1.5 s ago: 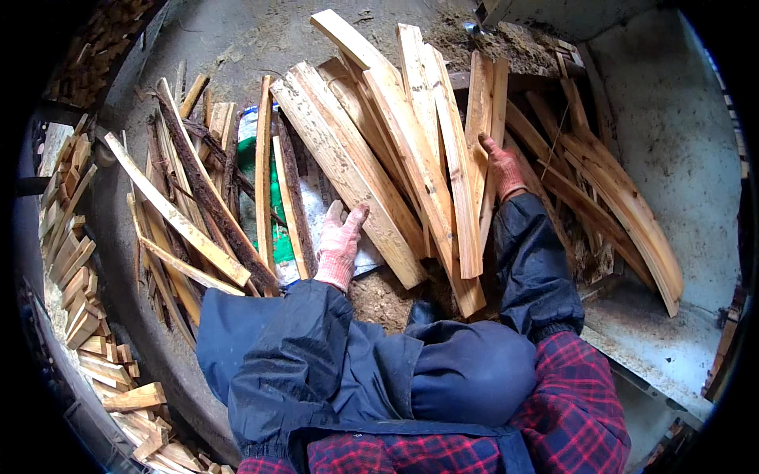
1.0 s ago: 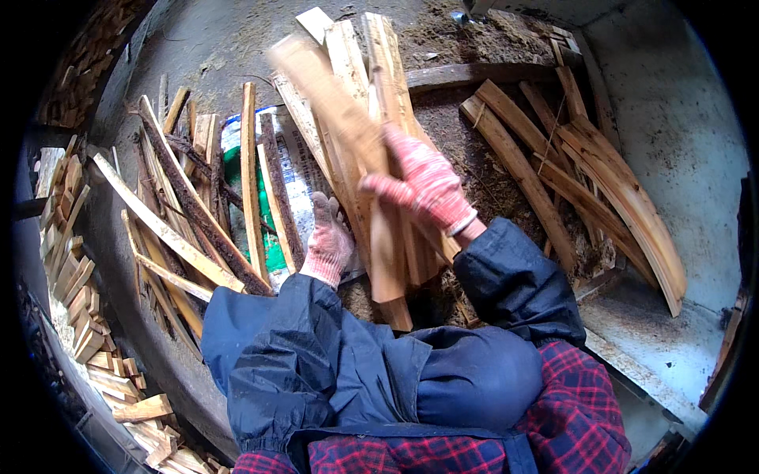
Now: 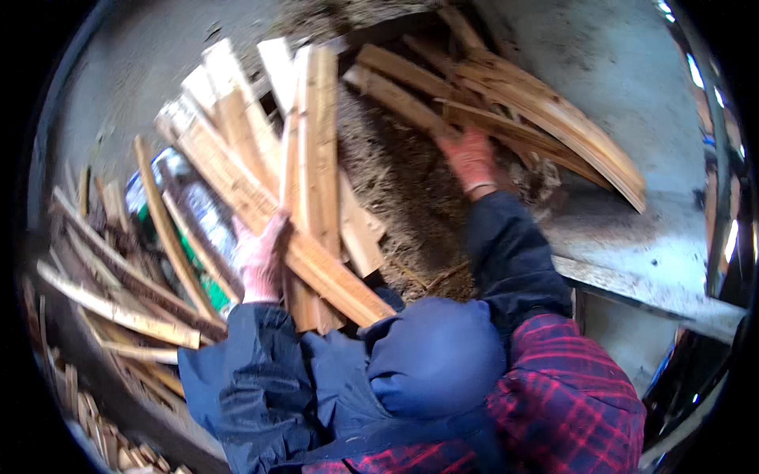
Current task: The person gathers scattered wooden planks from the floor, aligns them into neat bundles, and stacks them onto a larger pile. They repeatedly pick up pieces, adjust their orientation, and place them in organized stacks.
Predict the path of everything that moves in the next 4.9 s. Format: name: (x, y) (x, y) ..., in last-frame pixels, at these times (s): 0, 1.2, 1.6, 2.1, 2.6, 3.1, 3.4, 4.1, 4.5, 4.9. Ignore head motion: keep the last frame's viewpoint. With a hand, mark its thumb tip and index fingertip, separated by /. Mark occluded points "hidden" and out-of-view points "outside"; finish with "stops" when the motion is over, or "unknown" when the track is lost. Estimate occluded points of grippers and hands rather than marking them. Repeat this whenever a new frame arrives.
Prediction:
long orange-tan plank: (275, 225) (288, 241) (286, 237) (280, 242) (285, 239) (285, 243) (282, 249) (289, 236) (288, 238) (284, 244)
tan wooden plank: (427, 122) (343, 133) (336, 121) (336, 121) (336, 121) (336, 121) (336, 121) (336, 121) hidden hidden
narrow brown plank: (528, 140) (528, 140) (498, 132) (347, 169) (347, 169) hidden hidden hidden hidden hidden
wide knotty plank: (569, 118) (569, 118) (569, 118) (551, 112) (494, 106) (343, 176) stops
pair of brown planks: (415, 71) (415, 71) (415, 71) (415, 71) (415, 71) (415, 71) (439, 86) (446, 133) (378, 170) (372, 150)
thin wooden stick: (480, 169) (480, 169) (480, 169) (480, 169) (480, 169) (480, 169) (480, 169) (480, 169) (480, 169) (469, 109)
left hand: (283, 212)/(245, 208) (268, 214)/(250, 208) (272, 214)/(254, 212) (272, 211)/(258, 209) (270, 212)/(252, 211) (266, 216)/(250, 211) (265, 224)/(249, 218) (270, 210)/(257, 207) (269, 208)/(256, 205) (261, 218)/(251, 216)
right hand: (440, 141)/(466, 126) (351, 158)/(368, 130) (490, 146)/(490, 120) (467, 107)/(478, 68) (450, 70)/(460, 65) (485, 144)/(509, 116) (482, 139)/(507, 111) (458, 177)/(483, 156) (401, 219)/(401, 181) (466, 165)/(480, 160)

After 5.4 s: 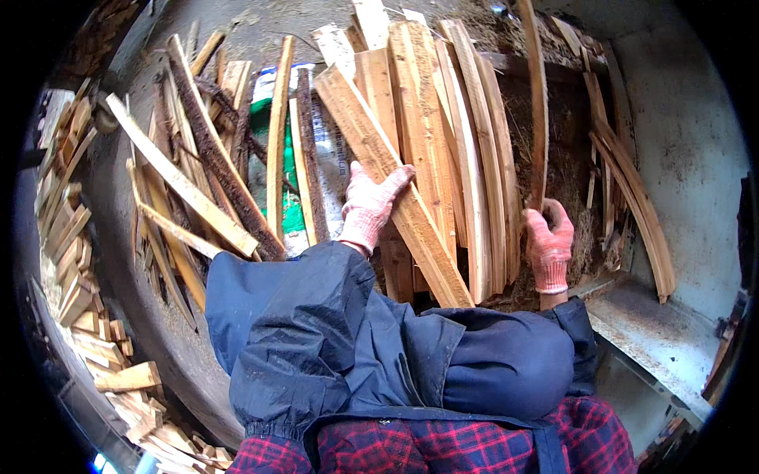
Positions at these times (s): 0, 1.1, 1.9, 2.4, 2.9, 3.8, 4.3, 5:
bundle of pale wooden planks: (427, 160) (427, 160) (437, 155) (406, 160) (435, 152) stops
long orange-tan plank: (394, 184) (393, 190) (381, 199) (356, 203) (362, 201) (367, 204) (363, 199) (343, 205)
thin wooden stick: (537, 113) (273, 126) stops
wide bark-speckled planks: (640, 207) (640, 207) (640, 207) (640, 207) (648, 211) (482, 140) stops
thick tan plank: hidden (595, 138) (595, 138) (595, 138) (595, 138) (584, 122) (514, 103) (514, 103)
dark bark-covered strips: hidden hidden hidden hidden hidden hidden (620, 128) (595, 129)
left hand: (408, 172)/(366, 164) (355, 170)/(331, 159) (342, 166)/(365, 162) (334, 175)/(346, 168) (327, 170)/(352, 166) (335, 172)/(354, 169) (332, 171)/(352, 167) (307, 189)/(333, 180)
right hand: (530, 212)/(532, 205) (514, 142)/(525, 145) (498, 120)/(479, 118) (465, 138)/(463, 133) (633, 204)/(647, 190) (574, 173)/(596, 173) (561, 166)/(579, 163) (577, 194)/(596, 197)

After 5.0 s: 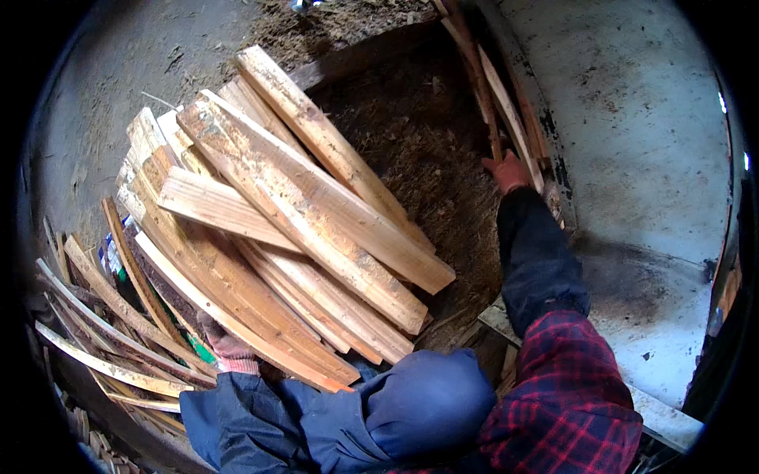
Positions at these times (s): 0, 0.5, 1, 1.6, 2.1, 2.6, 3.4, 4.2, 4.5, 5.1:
long orange-tan plank: (231, 322) (245, 312) (229, 324) stops
dark bark-covered strips: (477, 77) (403, 147) (193, 304) (196, 341) (95, 333) (106, 334) stops
thin reddish bark stick: hidden hidden (239, 150) (231, 79) (230, 53) (382, 43) (401, 118) (434, 62) (242, 30) (157, 417)
flat brown plank: hidden hidden hidden hidden hidden (420, 35) (412, 154) stops
left hand: (199, 320)/(218, 291) (210, 291)/(219, 276) (236, 329)/(224, 284) (224, 336)/(210, 319) (151, 380)/(118, 377) (147, 362)/(111, 361) (148, 374)/(114, 376) (152, 359)/(114, 361) (144, 368)/(107, 362) (120, 384)/(111, 385)
right hand: (482, 160)/(510, 149) (404, 203)/(386, 200) (325, 379)/(332, 338) (372, 70)/(387, 34) (301, 66)/(315, 62) (411, 92)/(435, 77) (452, 166)/(470, 146) (463, 139)/(471, 123) (356, 191)/(350, 168) (281, 166)/(303, 113)

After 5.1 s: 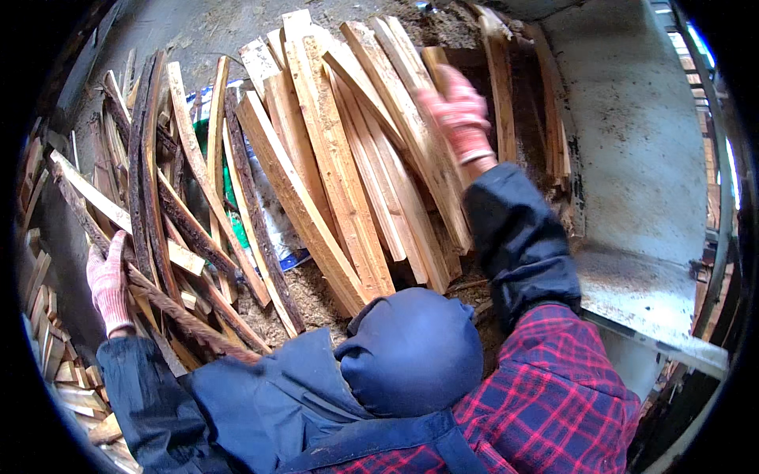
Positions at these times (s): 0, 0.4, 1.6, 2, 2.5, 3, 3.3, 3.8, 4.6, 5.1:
bundle of pale wooden planks: (356, 160) (356, 160) (356, 160) (356, 160) (356, 160) (372, 151) (359, 156) (360, 161) (335, 172) (336, 173)
long orange-tan plank: (300, 201) (300, 201) (303, 201) (301, 205) (298, 207) (310, 200) (309, 197) (312, 203) (290, 216) (285, 217)
thin reddish bark stick: (142, 284) (165, 289) (135, 244) stops
flat brown plank: (436, 65) (436, 65) (436, 65) (465, 119) (461, 108) (468, 120) hidden hidden hidden hidden
broad pale speckled plank: (500, 89) (506, 77) (407, 148) (407, 148) (407, 148) (422, 144) (358, 140) (369, 149) hidden hidden
left hand: (117, 235)/(103, 238) (157, 211)/(134, 200) (305, 195)/(277, 198) (305, 196)/(273, 200) (287, 195)/(275, 200) (271, 178)/(295, 169) (268, 175)/(304, 163) (274, 172)/(299, 165) (255, 184)/(284, 169) (251, 202)/(280, 185)
right hand: (416, 90)/(439, 67) (497, 135)/(524, 131) (476, 136)/(495, 142) (467, 144)/(484, 140) (469, 111)/(473, 107) (469, 123)/(453, 128) (446, 128)/(419, 138) (446, 120)/(421, 127) (397, 141)/(379, 147) (387, 146)/(375, 152)

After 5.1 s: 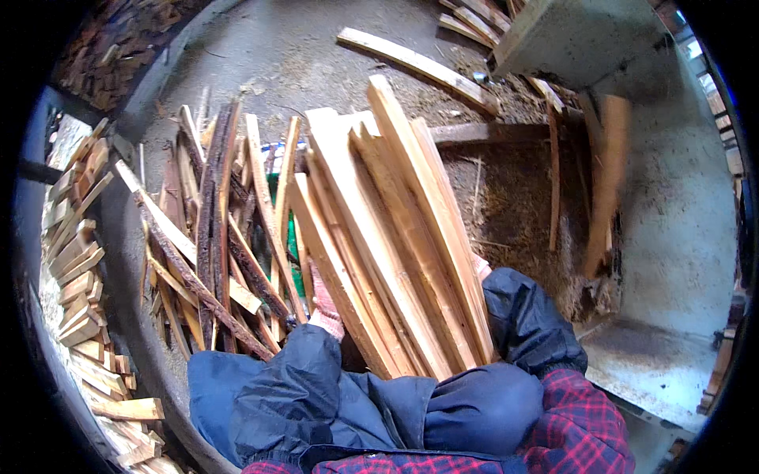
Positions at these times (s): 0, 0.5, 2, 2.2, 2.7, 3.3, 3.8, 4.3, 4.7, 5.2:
bundle of pale wooden planks: (391, 243) (309, 263) hidden hidden outside outside hidden outside outside outside
long orange-tan plank: (340, 278) (221, 357) hidden hidden hidden hidden hidden hidden hidden hidden
left hand: (310, 259)/(338, 245) (182, 324)/(235, 297) unknown
right hand: (440, 224)/(429, 226) (480, 216)/(468, 220) unknown

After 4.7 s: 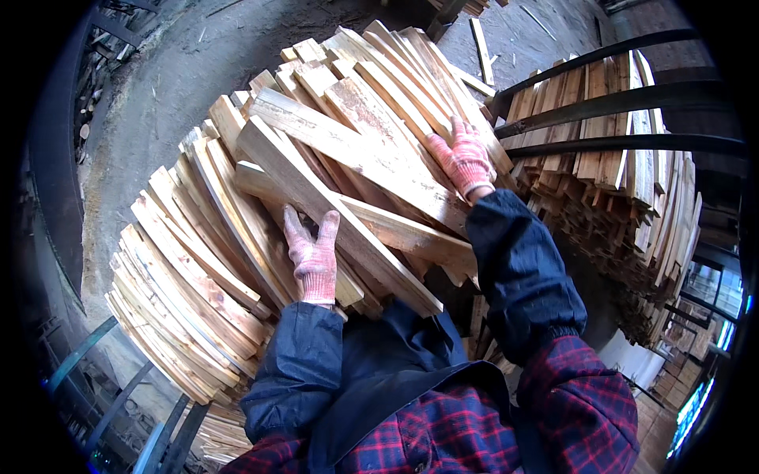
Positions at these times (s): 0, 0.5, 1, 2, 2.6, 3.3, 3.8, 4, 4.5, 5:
long pale thick plank: (338, 213) (381, 163) (437, 122) (431, 147) (413, 124) (420, 131) (429, 139) (423, 151) (431, 169) (439, 162)
slim pale slat: hidden hidden (492, 101) (492, 101) (479, 101) (504, 98) (466, 90) (463, 85) hidden hidden
left hand: (334, 215)/(290, 207) (405, 164)/(341, 139) (457, 108)/(402, 83) (450, 149)/(396, 116) (436, 135)/(384, 112) (435, 132)/(387, 107) (443, 123)/(391, 105) (433, 122)/(384, 108) (434, 220)/(386, 202) (332, 305)/(290, 319)
right hand: (429, 136)/(458, 115) (472, 147)/(471, 150) (468, 173)/(478, 151) (471, 163)/(485, 137) (469, 106)/(473, 119) (548, 183)/(534, 162) (501, 132)/(497, 132) (499, 136)/(503, 133) (450, 165)/(451, 124) (443, 157)/(453, 116)

